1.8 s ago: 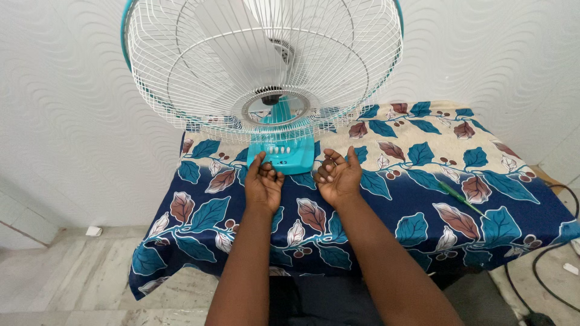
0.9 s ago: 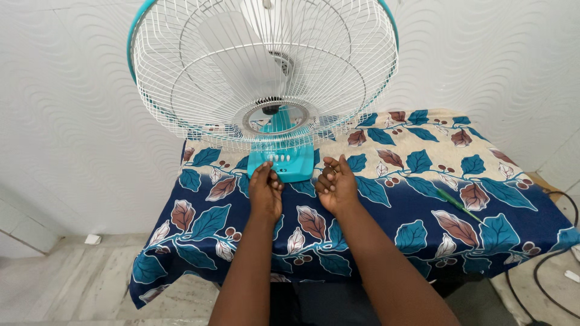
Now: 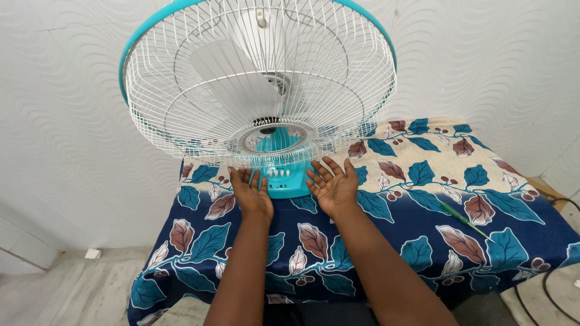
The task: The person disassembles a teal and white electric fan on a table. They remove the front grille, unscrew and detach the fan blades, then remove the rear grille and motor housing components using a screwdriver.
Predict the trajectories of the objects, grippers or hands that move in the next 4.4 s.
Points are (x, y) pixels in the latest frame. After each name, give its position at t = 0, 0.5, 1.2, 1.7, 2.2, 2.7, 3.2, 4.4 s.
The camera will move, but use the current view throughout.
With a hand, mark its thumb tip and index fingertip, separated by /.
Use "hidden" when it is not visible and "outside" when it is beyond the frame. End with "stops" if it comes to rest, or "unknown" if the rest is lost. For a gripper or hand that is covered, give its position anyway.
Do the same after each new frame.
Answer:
white wire front grille: (274, 136) (274, 136) (274, 136) (274, 136) (276, 134) (277, 137) (277, 136) (287, 126)
left hand: (229, 171)/(243, 167) (204, 165)/(214, 159) (194, 161)/(195, 150) (196, 161)/(201, 149) (225, 165)/(219, 159) (247, 166)/(233, 154) (251, 165)/(235, 155) (255, 165)/(244, 151)
right hand: (348, 159)/(325, 159) (331, 165)/(321, 167) (308, 172)/(311, 176) (296, 177)/(310, 177) (290, 181)/(307, 179) (292, 181)/(306, 176) (292, 181)/(304, 176) (282, 174)/(304, 156)

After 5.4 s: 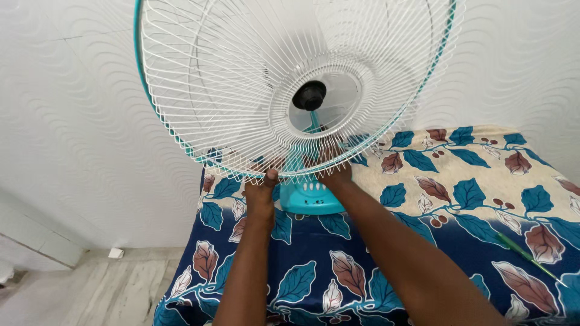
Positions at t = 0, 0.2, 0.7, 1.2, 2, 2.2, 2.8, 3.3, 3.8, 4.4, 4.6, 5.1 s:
teal and white table fan: (309, 107) (314, 89) (329, 127) (336, 143) (336, 148) (336, 148) (336, 148) (336, 148) (335, 150) (326, 143) stops
white wire front grille: (324, 102) (311, 72) (288, 108) (290, 137) (289, 139) (289, 139) (289, 139) (289, 139) (289, 138) (260, 135) stops
teal plastic rim ring: (295, 50) (276, 31) (298, 117) (305, 144) (303, 145) (303, 145) (303, 145) (303, 145) (306, 144) (294, 140) stops
green screwdriver: (551, 277) (551, 277) (551, 277) (551, 277) (551, 277) hidden hidden hidden (375, 294) (362, 280) (363, 282) (362, 266)
left hand: (273, 174)/(272, 169) (286, 161)/(293, 160) (349, 186)/(359, 188) (372, 206)/(378, 203) (413, 255)/(399, 236) (409, 261)/(398, 244) (394, 269)/(387, 263) (277, 226)/(269, 210) (263, 220)/(253, 223) (257, 219)/(249, 222) (253, 216)/(246, 220) (253, 217)/(244, 224)
right hand: (303, 157)/(312, 135) (334, 134)/(342, 109) (392, 140)/(393, 117) (402, 143)/(397, 122) (481, 216)/(486, 213) (491, 232)/(505, 225) (453, 212)/(454, 204) (366, 209)/(379, 198) (369, 214)/(366, 229) (343, 200)/(352, 208) (339, 201)/(350, 208) (354, 209)/(356, 209)

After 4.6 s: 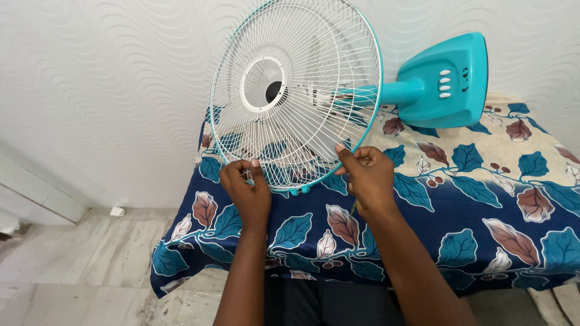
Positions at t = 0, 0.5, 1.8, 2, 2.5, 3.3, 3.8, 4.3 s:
green screwdriver: (354, 206) (353, 196) (342, 192) (344, 193) (341, 192) (340, 195) (337, 195) (349, 195)
left hand: (257, 161)/(250, 166) (256, 162)/(248, 169) (296, 191)/(307, 189) (295, 191)/(306, 190) (294, 191)/(305, 190) (292, 191)/(304, 189) (298, 191)/(305, 191) (298, 191)/(300, 190)
right hand: (338, 149)/(347, 157) (351, 158)/(352, 159) (344, 179)/(346, 176) (346, 178)/(348, 176) (344, 184)/(349, 169) (346, 184)/(356, 167) (347, 181)/(349, 179) (351, 173)/(343, 179)

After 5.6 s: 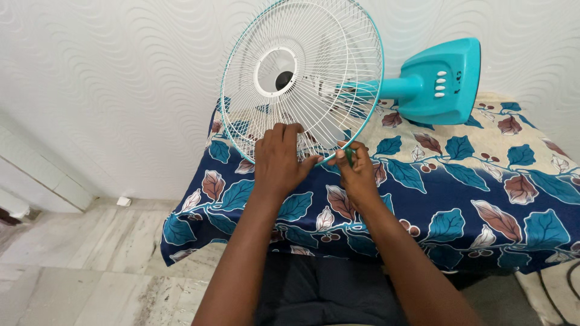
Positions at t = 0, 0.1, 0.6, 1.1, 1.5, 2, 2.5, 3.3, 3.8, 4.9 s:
teal and white table fan: (331, 90) (331, 90) (331, 90) (337, 90) (336, 92) (337, 99) (342, 96) stops
white wire front grille: (276, 72) (276, 72) (277, 72) (277, 53) (278, 52) (300, 64) (316, 71) (554, 102) outside (543, 208)
green screwdriver: (349, 156) (349, 155) (352, 152) (357, 156) (366, 161) (385, 165) (396, 158) (564, 177) outside outside
left hand: (321, 161)/(301, 130) (321, 161)/(301, 124) (313, 101)/(290, 81) (292, 35)/(291, 68) (301, 37)/(296, 74) (325, 59)/(316, 91) (345, 70)/(333, 93) (563, 139)/outside outside (478, 312)/(467, 288)
right hand: (339, 150)/(339, 144) (339, 150)/(339, 143) (345, 146)/(338, 146) (348, 149)/(339, 150) (345, 149)/(349, 150) (396, 143)/(374, 147) (410, 126)/(390, 135) outside outside outside

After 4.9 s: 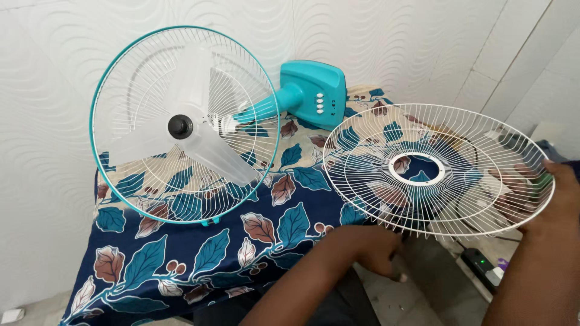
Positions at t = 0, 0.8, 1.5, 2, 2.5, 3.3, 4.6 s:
teal and white table fan: (225, 124) (225, 125) (208, 120) (207, 124) (204, 129) (205, 118) (204, 121)
white wire front grille: (418, 168) (427, 161) (406, 129) (395, 116) (383, 128) stops
teal plastic rim ring: (185, 125) (181, 127) (172, 121) (172, 121) (173, 121) (175, 117) (180, 117)
green screwdriver: (535, 186) (539, 201) (501, 170) (473, 148) (353, 121) (318, 121) (244, 201)
left hand: (399, 283)/(389, 262) (355, 104)/(350, 87) (344, 104)/(345, 84) (347, 118)/(343, 91) (120, 156)/(102, 148) (116, 206)/(102, 208) (155, 217)/(142, 224)
right hand: (565, 165)/(527, 156) (553, 181)/(531, 171) (493, 146)/(484, 152) (443, 151)/(475, 169) (321, 129)/(346, 114) (295, 124)/(312, 112) (234, 213)/(241, 194)

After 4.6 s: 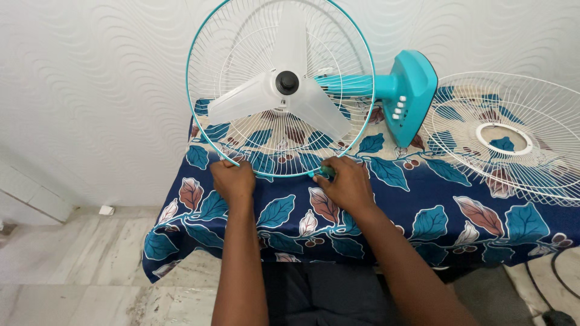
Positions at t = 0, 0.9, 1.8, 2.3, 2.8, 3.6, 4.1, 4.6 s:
teal plastic rim ring: (281, 80) (290, 83) (311, 110) (297, 91) (293, 87) stops
green screwdriver: (326, 171) (388, 134) (407, 144) (382, 145) (365, 168) (335, 173) stops
left hand: (243, 162)/(232, 164) (218, 142)/(217, 149) (228, 182)/(245, 168) (296, 173)/(310, 170) (287, 170)/(298, 167) (283, 177)/(285, 165) stops
right hand: (314, 179)/(325, 164) (374, 123)/(372, 123) (398, 129)/(388, 131) (374, 129)/(368, 137) (372, 141)/(358, 150) (338, 169)/(336, 169) stops

